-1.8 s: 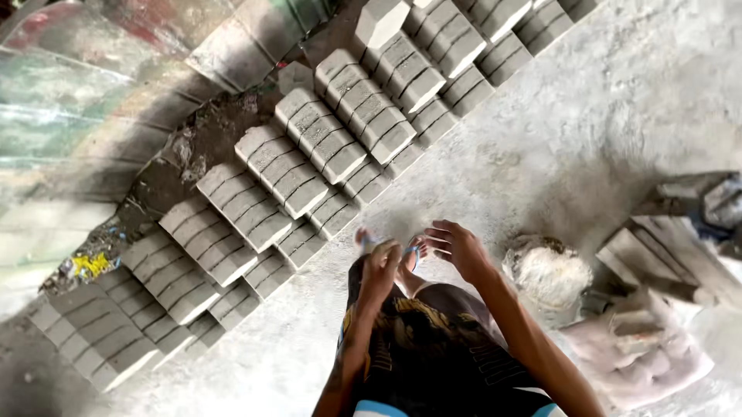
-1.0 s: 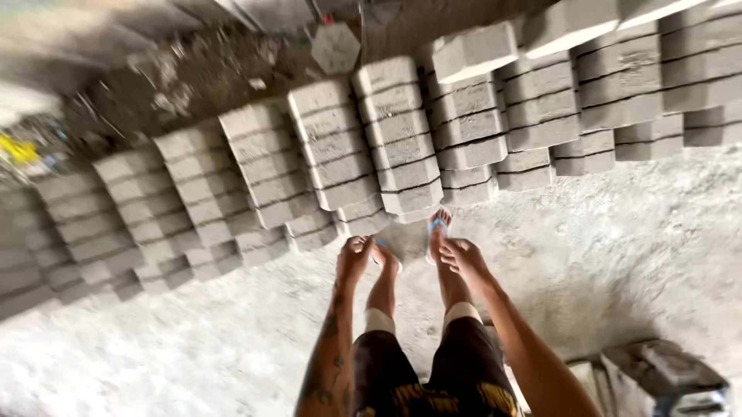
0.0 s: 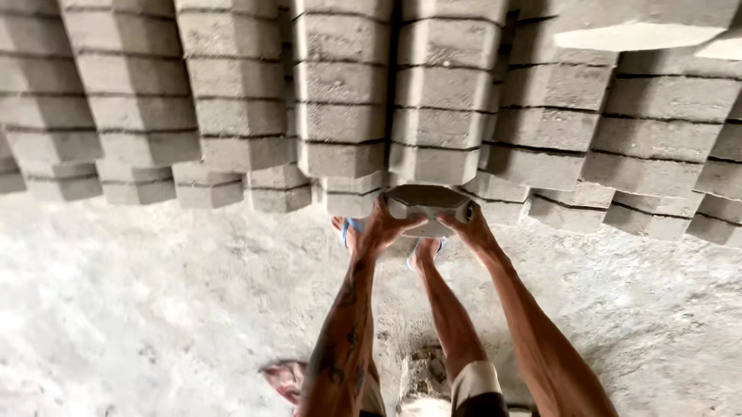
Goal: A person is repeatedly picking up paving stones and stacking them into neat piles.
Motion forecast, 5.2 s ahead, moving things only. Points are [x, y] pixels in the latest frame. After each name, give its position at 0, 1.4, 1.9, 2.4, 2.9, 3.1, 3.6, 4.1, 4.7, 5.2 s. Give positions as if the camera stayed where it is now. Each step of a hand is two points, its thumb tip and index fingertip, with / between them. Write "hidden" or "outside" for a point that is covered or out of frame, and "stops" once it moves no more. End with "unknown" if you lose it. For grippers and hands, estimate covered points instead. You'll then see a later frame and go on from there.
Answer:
gray hexagonal paving stone: [427, 208] outside outside outside outside outside outside outside outside outside
left hand: [444, 214]/[399, 186] outside outside outside outside outside outside outside outside outside
right hand: [426, 205]/[461, 194] outside outside outside outside outside outside outside outside outside

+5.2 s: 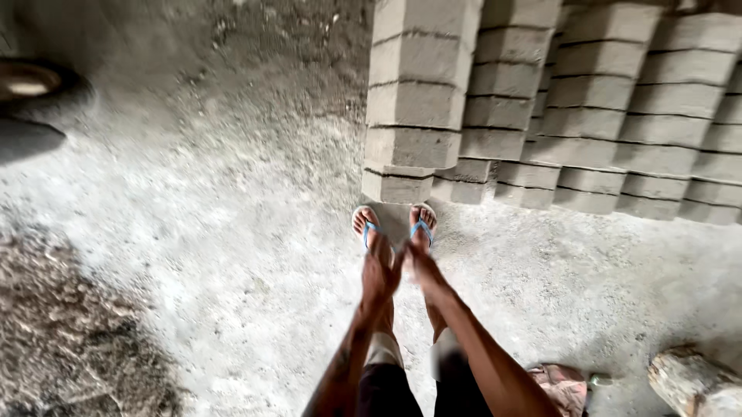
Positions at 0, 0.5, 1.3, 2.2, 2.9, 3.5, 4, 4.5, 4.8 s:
left hand: [408, 245]/[386, 232] [466, 391]/[456, 338] outside outside outside outside outside outside outside
right hand: [406, 234]/[408, 247] [566, 372]/[480, 335] outside outside outside outside outside outside outside

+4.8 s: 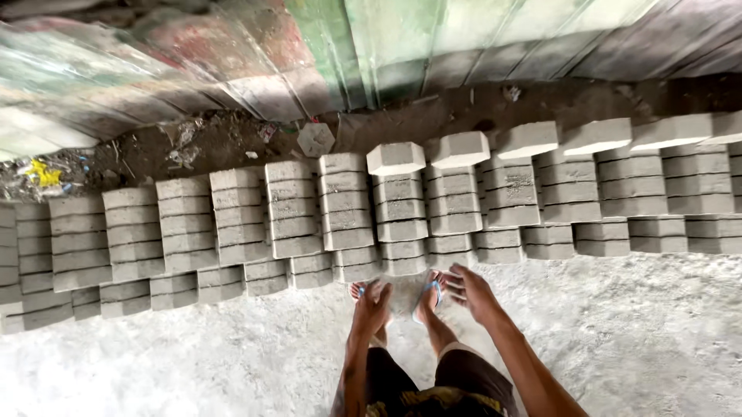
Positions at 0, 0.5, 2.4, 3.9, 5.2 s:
gray hexagonal paving stone: [397, 159] [397, 159] outside outside outside
left hand: [392, 284]/[381, 281] [390, 178]/[380, 183] outside outside outside
right hand: [454, 265]/[451, 270] [415, 169]/[427, 179] [287, 413]/[305, 393] outside outside/[30, 312]

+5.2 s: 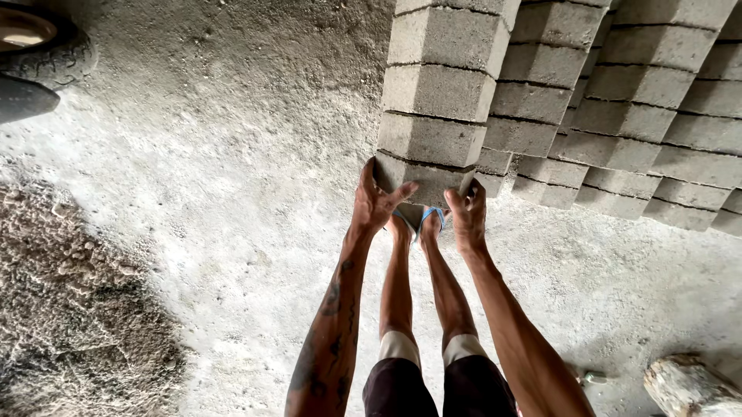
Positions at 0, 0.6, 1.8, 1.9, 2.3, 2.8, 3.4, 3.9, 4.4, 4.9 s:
gray hexagonal paving stone: [425, 181] [423, 179] [419, 166] [419, 166] [419, 166] hidden hidden hidden hidden hidden
left hand: [420, 182]/[373, 157] [412, 189]/[381, 154] outside/[503, 344] outside/[516, 371] outside/[654, 397] outside outside outside outside outside
right hand: [447, 189]/[466, 180] [446, 180]/[470, 172] [524, 291]/[473, 281] [553, 332]/[500, 306] outside outside outside outside outside outside

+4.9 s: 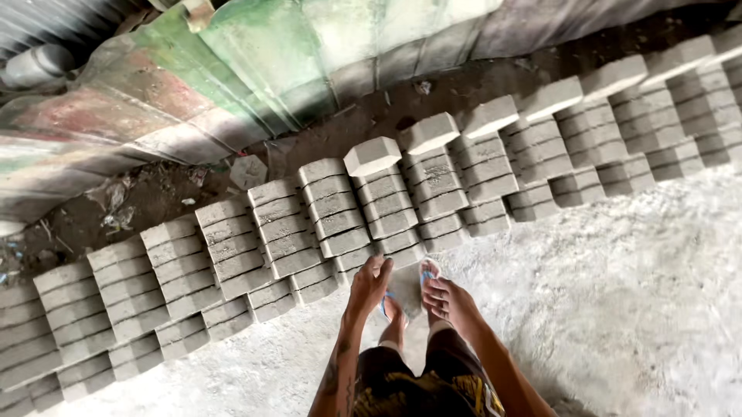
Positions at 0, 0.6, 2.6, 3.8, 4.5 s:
gray hexagonal paving stone: [372, 156] [372, 156] [692, 341] outside outside
left hand: [394, 260]/[384, 257] [364, 160]/[348, 169] [728, 346]/[667, 309] outside outside
right hand: [437, 282]/[428, 285] [382, 149]/[399, 154] [671, 360]/[697, 345] outside outside

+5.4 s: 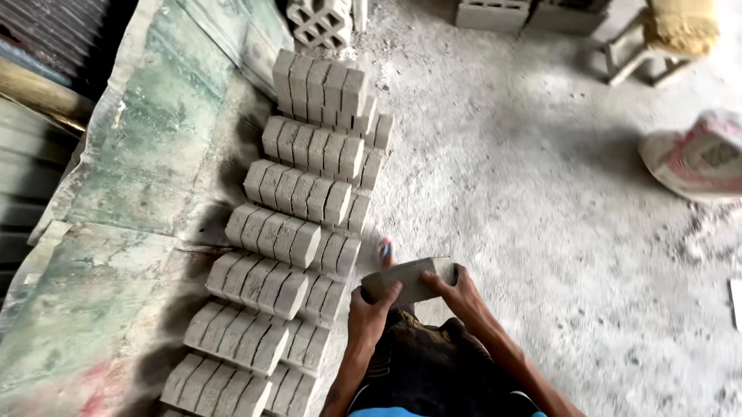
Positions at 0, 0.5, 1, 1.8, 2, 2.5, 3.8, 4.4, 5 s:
gray hexagonal paving stone: [408, 281] [425, 104] [421, 67] [382, 119] [382, 123] [381, 123] [370, 126] [370, 126] hidden
left hand: [397, 286]/[370, 286] [420, 93]/[392, 132] [420, 61]/[404, 106] [382, 116]/[374, 139] [380, 121]/[371, 144] [376, 122]/[367, 143] [426, 40]/[404, 48] [453, 111]/[443, 123] [468, 266]/[453, 281]
right hand: [426, 274]/[445, 267] [427, 85]/[448, 96] [417, 45]/[429, 53] [384, 112]/[383, 107] [384, 115]/[383, 110] [378, 116]/[375, 110] [404, 73]/[407, 91] [436, 86]/[437, 100] [456, 279]/[462, 287]

